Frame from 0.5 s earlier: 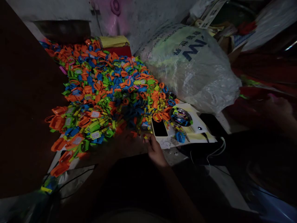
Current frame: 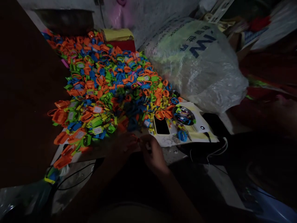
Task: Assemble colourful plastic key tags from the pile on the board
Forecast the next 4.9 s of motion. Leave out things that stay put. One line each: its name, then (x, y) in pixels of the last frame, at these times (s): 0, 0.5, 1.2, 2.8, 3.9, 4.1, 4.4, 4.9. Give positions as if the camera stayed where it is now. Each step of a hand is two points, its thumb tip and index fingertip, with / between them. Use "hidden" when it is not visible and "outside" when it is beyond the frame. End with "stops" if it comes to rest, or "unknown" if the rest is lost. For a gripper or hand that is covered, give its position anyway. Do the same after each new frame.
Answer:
orange plastic tag: (135, 142) (133, 144) (124, 145) hidden (119, 144) (120, 142) (121, 142) (122, 145)
left hand: (137, 143)/(138, 139) (135, 146)/(136, 146) (123, 146)/(125, 143) unknown
right hand: (142, 142)/(140, 140) (139, 148)/(136, 146) (133, 150)/(130, 147) (184, 113)/(184, 111) (137, 137)/(135, 134) (135, 147)/(132, 144) (134, 150)/(131, 148) (135, 153)/(132, 152)

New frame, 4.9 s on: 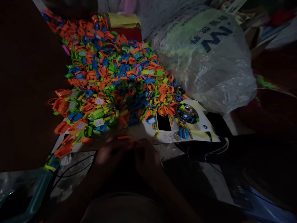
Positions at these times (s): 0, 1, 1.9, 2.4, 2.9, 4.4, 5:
blue plastic tag: hidden hidden (134, 121) (134, 127) (136, 138) hidden (60, 94)
left hand: (129, 144)/(131, 142) (119, 138)/(122, 139) (126, 124)/(130, 117) (136, 132)/(136, 128) (136, 145)/(140, 141) unknown
right hand: (136, 147)/(134, 145) (134, 148)/(137, 138) (141, 140)/(139, 138) (149, 137)/(146, 133) (148, 141)/(145, 138) (131, 134)/(131, 133) (141, 134)/(139, 135)

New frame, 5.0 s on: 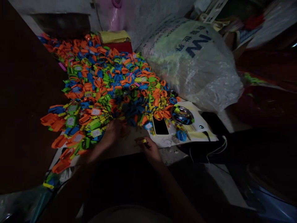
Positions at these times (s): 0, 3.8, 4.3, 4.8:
green plastic tag: hidden hidden (128, 133) (130, 149)
right hand: (138, 141)/(136, 142) (124, 158)/(122, 160) (137, 142)/(134, 140) (141, 149)/(138, 147)

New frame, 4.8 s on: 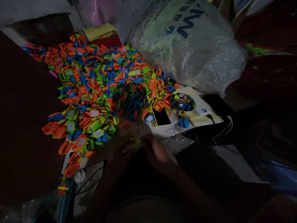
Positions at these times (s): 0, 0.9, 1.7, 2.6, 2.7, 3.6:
green plastic tag: (132, 144) (127, 148) (67, 113) hidden hidden hidden
orange plastic tag: (125, 125) (125, 125) (125, 125) (122, 122) (123, 123) (130, 141)
left hand: (136, 147)/(133, 136) (134, 152)/(133, 145) (79, 111)/(65, 105) (129, 123)/(127, 114) (130, 124)/(131, 118) (133, 142)/(133, 139)
right hand: (143, 142)/(140, 141) (136, 154)/(137, 150) (137, 133)/(135, 131) (139, 135)/(137, 133) (140, 133)/(139, 132) (140, 140)/(136, 137)

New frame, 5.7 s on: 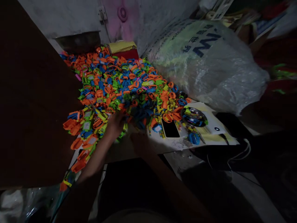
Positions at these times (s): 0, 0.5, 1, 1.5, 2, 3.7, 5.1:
blue plastic tag: hidden hidden (137, 137) (135, 144) (135, 151) hidden hidden
small yellow plastic clip: hidden hidden hidden (146, 146) (148, 152) hidden (140, 147)
left hand: (125, 121)/(127, 117) (142, 127)/(143, 127) (140, 138)/(139, 132) (140, 151)/(137, 135) (142, 155)/(141, 141) (115, 114)/(113, 108) unknown
right hand: (133, 140)/(131, 139) (149, 140)/(147, 135) (143, 150)/(139, 145) (149, 148)/(146, 144) (147, 151)/(144, 149) (145, 137)/(143, 136) (138, 149)/(137, 146)

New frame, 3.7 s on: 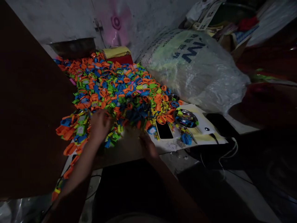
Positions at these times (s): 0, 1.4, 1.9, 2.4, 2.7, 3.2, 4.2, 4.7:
small yellow plastic clip: hidden (135, 150) (133, 152) (130, 155) hidden hidden (144, 157) (139, 163)
right hand: (140, 140)/(138, 138) (133, 152)/(132, 149) (132, 155)/(131, 152) (130, 157)/(128, 156) (129, 161)/(126, 161) (129, 162)/(128, 163) (145, 157)/(142, 154) (140, 165)/(139, 164)

